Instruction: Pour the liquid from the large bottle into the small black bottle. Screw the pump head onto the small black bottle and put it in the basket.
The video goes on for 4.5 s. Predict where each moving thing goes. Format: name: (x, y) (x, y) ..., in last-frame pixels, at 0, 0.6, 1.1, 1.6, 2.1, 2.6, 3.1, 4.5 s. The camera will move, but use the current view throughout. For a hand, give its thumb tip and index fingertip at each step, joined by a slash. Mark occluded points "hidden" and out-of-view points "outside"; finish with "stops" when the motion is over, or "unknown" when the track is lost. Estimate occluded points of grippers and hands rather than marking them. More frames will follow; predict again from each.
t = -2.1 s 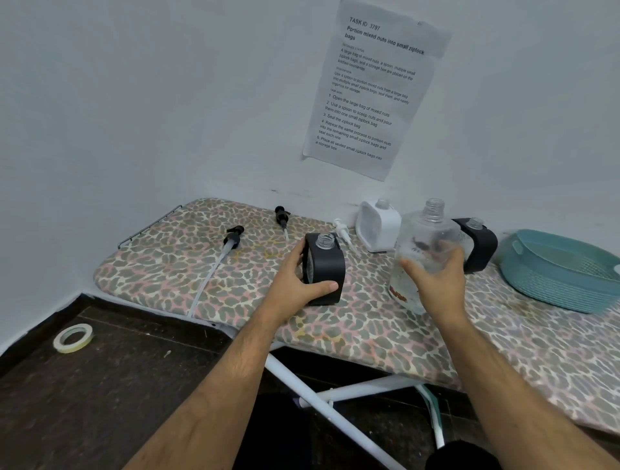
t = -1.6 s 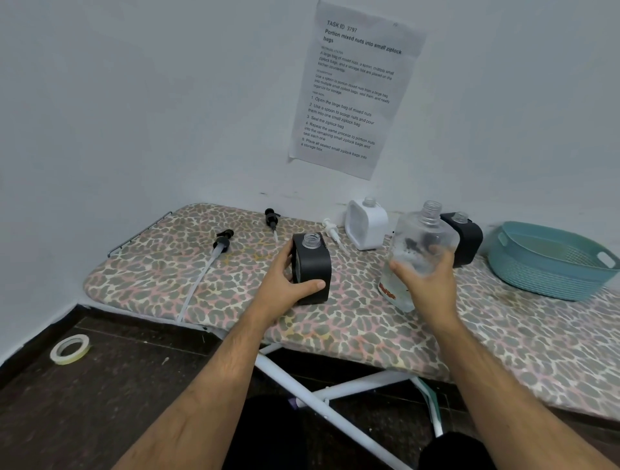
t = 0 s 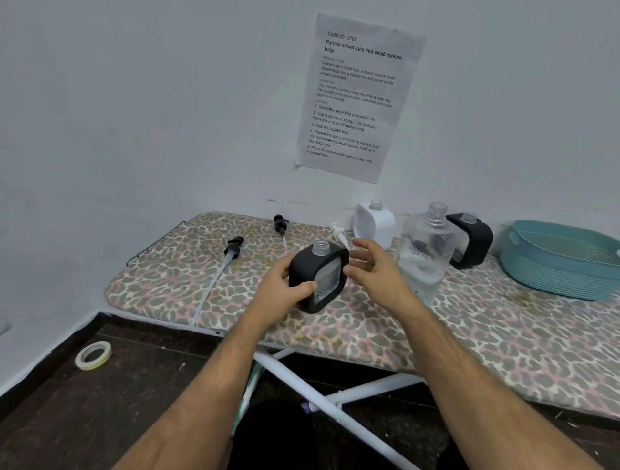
black pump head with short tube: (281, 226) (281, 226) (281, 226) (281, 226) (283, 224) (282, 219) (292, 181) (333, 223)
left hand: (316, 285)/(309, 253) (308, 276)/(317, 241) (285, 239)/(289, 231) (281, 210)/(271, 216) (289, 213)/(275, 228) (285, 208)/(275, 221) (291, 172)/(293, 177) (334, 229)/(334, 219)
right hand: (346, 267)/(351, 240) (339, 271)/(343, 240) (338, 266)/(349, 239) (349, 258)/(344, 248) (348, 263)/(341, 252) stops

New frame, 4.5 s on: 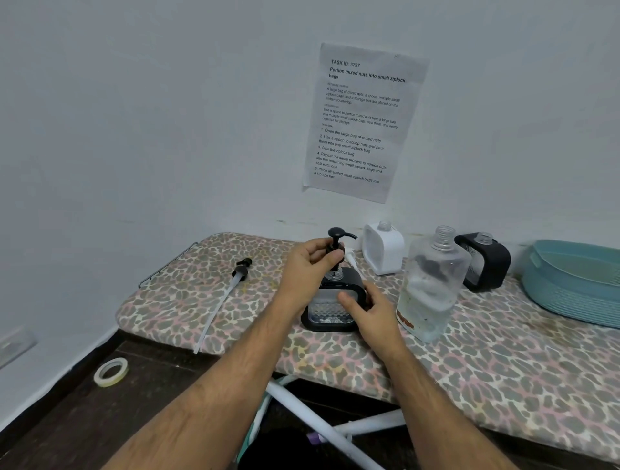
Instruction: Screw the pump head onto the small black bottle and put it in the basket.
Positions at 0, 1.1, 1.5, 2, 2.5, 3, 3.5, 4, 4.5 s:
black pump head with short tube: (336, 247) (335, 260) stops
left hand: (338, 254)/(338, 243) (332, 265)/(333, 254) (344, 262)/(342, 260) (334, 267)/(338, 256) (342, 268)/(331, 248) (356, 269)/(337, 244) (346, 271)/(333, 252) (351, 272)/(333, 254) (347, 271)/(333, 258)
right hand: (338, 294)/(346, 279) (362, 277)/(344, 278) (352, 271)/(348, 265) (354, 275)/(349, 269) stops

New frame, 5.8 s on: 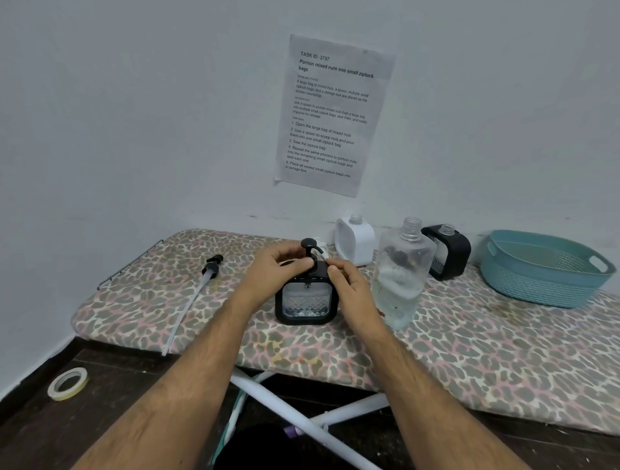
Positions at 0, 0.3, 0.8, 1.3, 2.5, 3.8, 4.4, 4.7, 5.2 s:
small black bottle: (307, 295) (307, 294) (306, 294) (306, 292) (323, 287) (562, 252) (596, 230) (583, 246) (566, 253)
black pump head with short tube: (309, 253) (309, 252) (308, 252) (308, 255) (329, 235) (588, 203) outside (596, 211) (574, 223)
left hand: (311, 261)/(313, 250) (319, 267)/(312, 244) (316, 267)/(310, 245) (275, 255)/(284, 253) (299, 270)/(301, 254) (539, 223)/(550, 218) (561, 246)/(554, 228) (571, 262)/(548, 250) (561, 265)/(533, 269)
right hand: (331, 267)/(323, 261) (331, 266)/(324, 261) (331, 268)/(323, 261) (330, 268)/(322, 263) (350, 275)/(349, 259) (596, 249)/(603, 229) (605, 223)/outside (587, 237)/(607, 238) (569, 247)/(592, 248)

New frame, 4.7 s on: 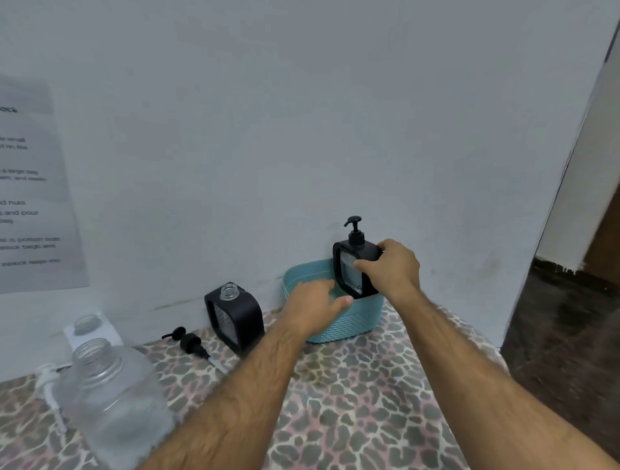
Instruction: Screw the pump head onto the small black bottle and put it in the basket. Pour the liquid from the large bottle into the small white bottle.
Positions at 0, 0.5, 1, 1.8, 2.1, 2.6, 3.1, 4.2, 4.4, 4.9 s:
large clear bottle: (116, 409) (116, 409) (116, 409) (116, 409) (116, 409) (116, 409) (142, 418) (180, 390) (177, 392) (156, 418)
small black bottle: (357, 268) (349, 278) (352, 285) (351, 293) stops
black pump head with short tube: (356, 232) (346, 246) (359, 258) stops
small white bottle: (94, 338) (94, 338) (94, 338) (94, 338) (94, 338) (94, 338) (94, 338) (94, 357) (83, 383) outside
left hand: (350, 293)/(334, 281) (347, 295)/(331, 303) (347, 295)/(332, 310) (314, 355)/(314, 334) (217, 469)/(224, 435) outside/(37, 463) (49, 415)/(43, 390) (115, 360)/(83, 344) (91, 393)/(65, 359) outside
right hand: (357, 260)/(372, 256) (349, 272)/(366, 268) (354, 293)/(374, 276) (335, 275)/(340, 286) (242, 339)/(257, 370) (121, 424)/(162, 382) (101, 449)/(159, 386) (152, 423)/(204, 366) (144, 429)/(202, 367) (122, 458)/(178, 392)

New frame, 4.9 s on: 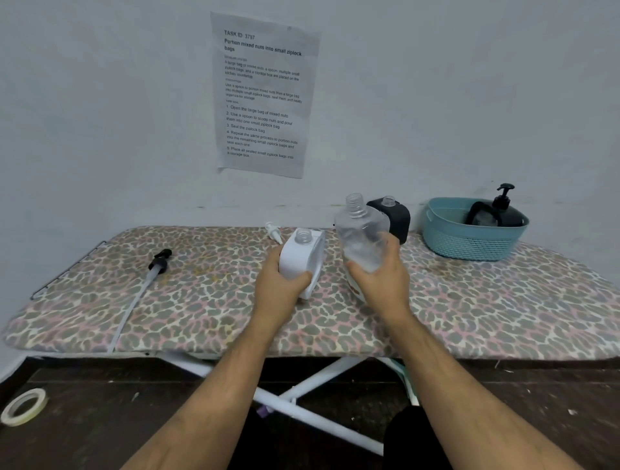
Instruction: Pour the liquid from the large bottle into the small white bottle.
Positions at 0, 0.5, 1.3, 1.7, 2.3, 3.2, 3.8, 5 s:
small white bottle: (302, 263) (299, 273) (299, 274) (298, 275) (298, 274) (298, 275) stops
left hand: (308, 271)/(293, 244) (314, 283)/(292, 256) (310, 288)/(292, 261) (312, 289)/(293, 262) (312, 289)/(295, 261) (312, 289)/(294, 261) (311, 286)/(295, 262) (307, 288)/(289, 273)
right hand: (347, 256)/(375, 235) (360, 266)/(377, 220) (373, 267)/(363, 221) (372, 262)/(358, 219) (373, 254)/(356, 215) (373, 248)/(353, 211) stops

